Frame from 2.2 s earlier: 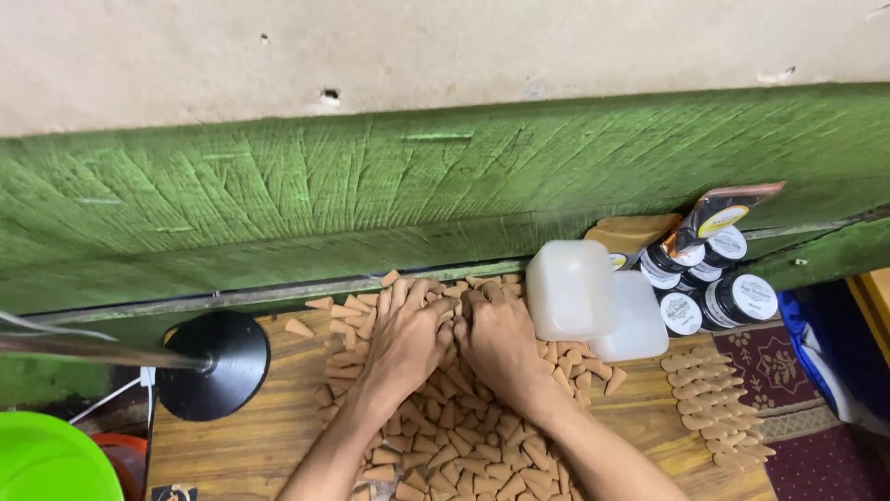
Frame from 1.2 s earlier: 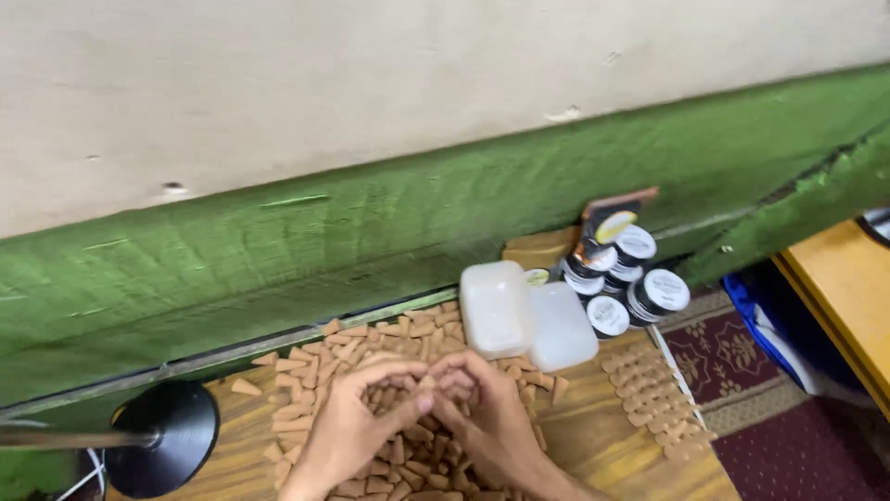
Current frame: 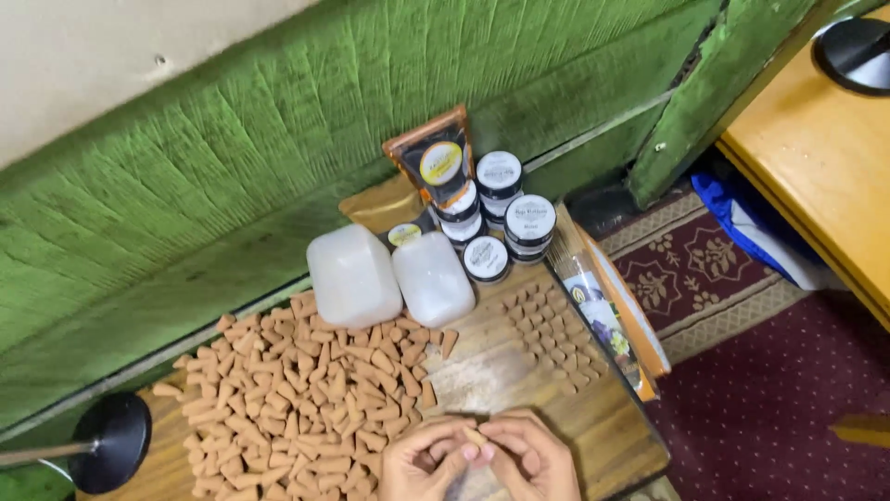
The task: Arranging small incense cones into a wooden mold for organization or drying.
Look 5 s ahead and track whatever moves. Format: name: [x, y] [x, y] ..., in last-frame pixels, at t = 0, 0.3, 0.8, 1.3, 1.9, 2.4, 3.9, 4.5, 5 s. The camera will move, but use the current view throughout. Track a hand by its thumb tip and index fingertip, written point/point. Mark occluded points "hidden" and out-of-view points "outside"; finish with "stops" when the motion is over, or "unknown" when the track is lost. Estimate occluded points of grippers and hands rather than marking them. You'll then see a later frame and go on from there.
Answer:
tan incense cone: [474, 436] [491, 432] [504, 413] [529, 394] [537, 384] [535, 385] hidden hidden hidden
left hand: [476, 448]/[475, 424] [496, 444]/[491, 420] [494, 422]/[505, 415] [523, 402]/[530, 393] [525, 396]/[528, 394] [528, 397]/[525, 386] [458, 435]/[474, 408] [247, 381]/[230, 362] [246, 383]/[237, 358]
right hand: [482, 446]/[478, 434] [499, 445]/[492, 429] [510, 443]/[501, 422] [524, 444]/[526, 409] [531, 438]/[532, 403] [531, 435]/[530, 406] [488, 444]/[479, 421] [242, 387]/[229, 368] [253, 359]/[246, 351]

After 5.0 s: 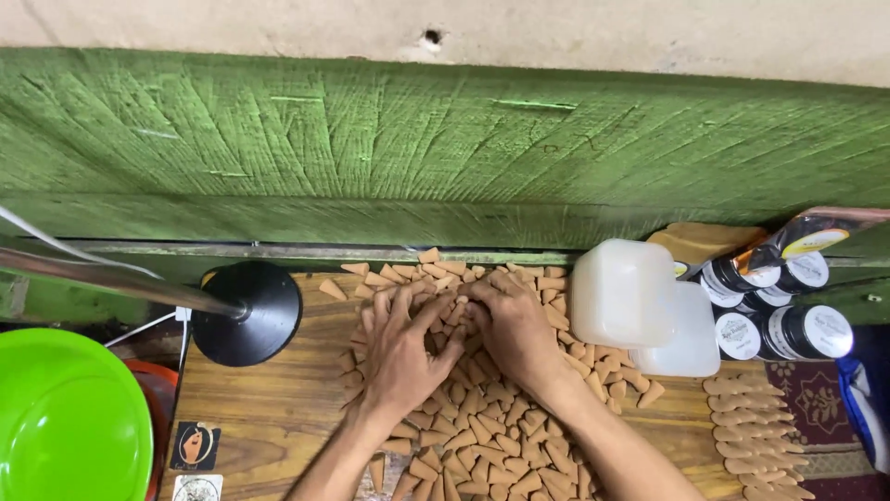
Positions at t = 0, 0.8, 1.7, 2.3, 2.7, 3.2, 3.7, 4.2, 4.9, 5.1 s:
tan incense cone: hidden [507, 366] outside outside outside outside stops
left hand: [459, 333]/[453, 300] [505, 384]/[510, 365] outside outside outside outside/[750, 493] outside/[744, 493] outside/[749, 494] outside/[747, 499] outside
right hand: [466, 309]/[461, 296] [503, 371]/[502, 367] outside outside outside outside outside outside outside outside

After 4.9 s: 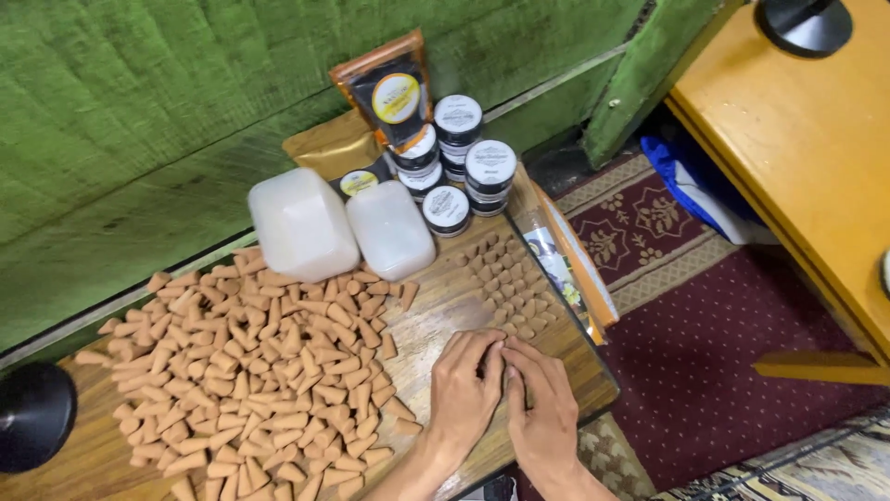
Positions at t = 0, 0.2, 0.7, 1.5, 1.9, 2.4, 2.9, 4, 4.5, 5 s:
tan incense cone: hidden hidden hidden hidden hidden hidden [171, 297] [180, 333] [412, 339] [471, 344]
left hand: [497, 349]/[504, 336] [499, 348]/[505, 338] [498, 351]/[504, 337] [349, 404]/[359, 374] [139, 356]/[137, 347] [156, 321]/[159, 321] [162, 317]/[167, 316] [172, 355]/[181, 340] [412, 345]/[411, 338] [468, 353]/[469, 346]
right hand: [515, 370]/[502, 350] [517, 370]/[504, 350] [516, 370]/[505, 352] [388, 400]/[375, 380] [181, 370]/[172, 359] [176, 295]/[187, 294] [179, 295]/[186, 287] [171, 351]/[168, 337] [413, 346]/[413, 330] [484, 354]/[476, 332]

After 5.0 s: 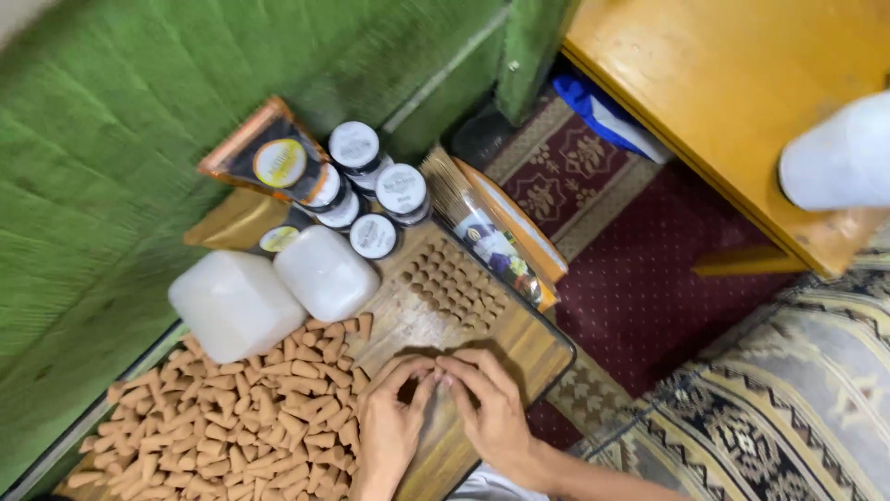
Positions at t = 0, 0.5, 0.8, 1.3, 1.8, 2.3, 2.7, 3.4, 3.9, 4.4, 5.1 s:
tan incense cone: [438, 367] [473, 348] [472, 348] [464, 360] [466, 354] hidden hidden hidden hidden hidden hidden
left hand: [438, 375]/[438, 366] [470, 361]/[471, 348] [469, 358]/[466, 350] [461, 358]/[462, 360] [461, 361]/[463, 367] [462, 360]/[466, 365] [362, 413]/[362, 392] [156, 430]/[110, 425] [162, 433]/[134, 423] [150, 427]/[124, 399] [114, 463]/[98, 445]
right hand: [451, 376]/[439, 357] [482, 371]/[477, 344] [478, 368]/[478, 359] [468, 371]/[463, 365] [474, 367]/[469, 358] [476, 364]/[468, 355] [396, 419]/[388, 408] [145, 372]/[160, 358] [172, 372]/[173, 350] [190, 373]/[191, 357] [132, 446]/[110, 425]

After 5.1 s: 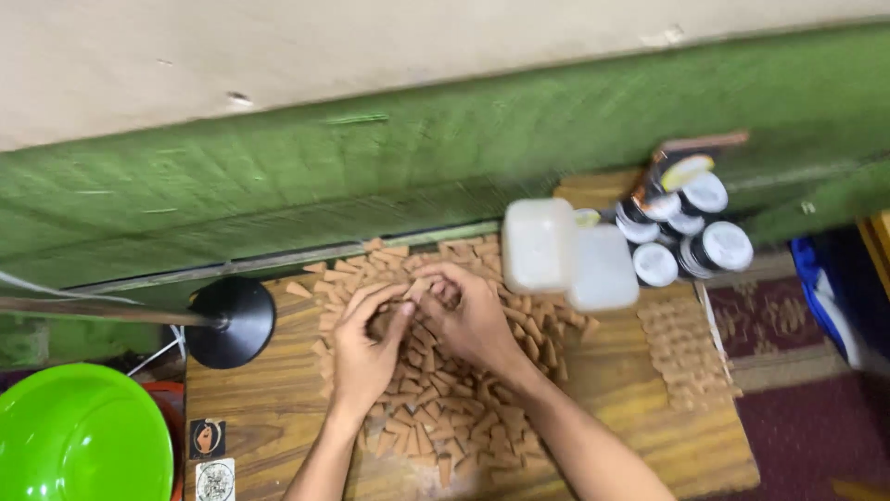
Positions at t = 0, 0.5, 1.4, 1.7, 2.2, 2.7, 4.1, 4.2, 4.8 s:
tan incense cone: [419, 288] [575, 388] [650, 327] [646, 323] [645, 323] [647, 319] hidden hidden hidden
left hand: [409, 305]/[408, 284] [570, 394]/[568, 378] [645, 340]/[651, 324] [635, 335]/[641, 316] [639, 328]/[640, 315] [638, 324]/[650, 312] [509, 345]/[508, 326] [436, 332]/[435, 313] [380, 309]/[363, 292]
right hand: [415, 301]/[412, 275] [586, 407]/[576, 388] [615, 383]/[648, 341] [619, 374]/[650, 333] [620, 374]/[640, 332] [611, 370]/[634, 333] [531, 374]/[534, 357] [484, 367]/[482, 347] [373, 271]/[386, 270]

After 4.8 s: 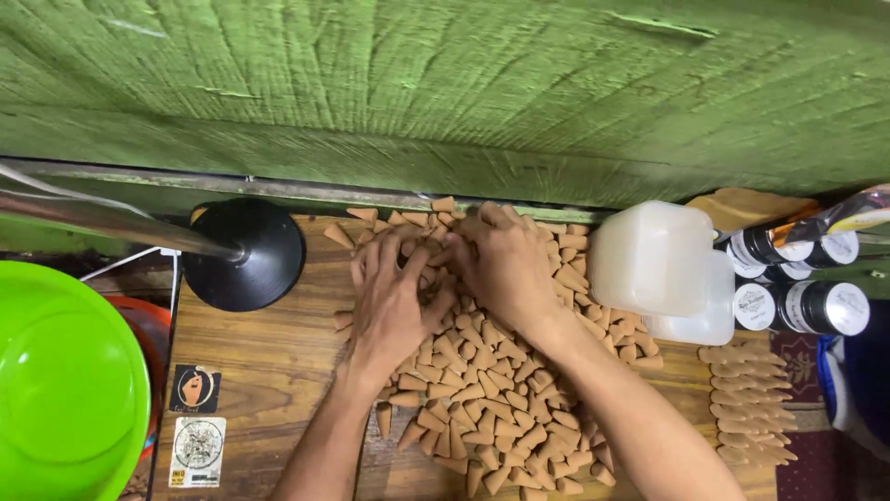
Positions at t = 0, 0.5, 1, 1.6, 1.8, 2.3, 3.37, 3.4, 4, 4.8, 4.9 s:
tan incense cone: hidden hidden hidden [452, 248] [458, 275] [543, 377] [733, 438] [733, 433] [725, 408] [728, 397] [729, 393]
left hand: [450, 286]/[431, 260] [445, 277]/[427, 259] [433, 260]/[427, 235] [437, 260]/[428, 237] [446, 278]/[444, 270] [538, 395]/[542, 369] [729, 442]/[733, 432] [729, 438]/[734, 429] [714, 408]/[722, 396] [708, 397]/[719, 388] [709, 398]/[720, 387]
right hand: [451, 238]/[465, 240] [479, 250]/[477, 250] [470, 250]/[480, 252] [475, 270]/[478, 254] [467, 307]/[471, 289] [545, 401]/[542, 378] [701, 485]/[729, 436] [702, 484]/[729, 433] [695, 457]/[709, 422] [694, 450]/[702, 428] [689, 444]/[690, 422]

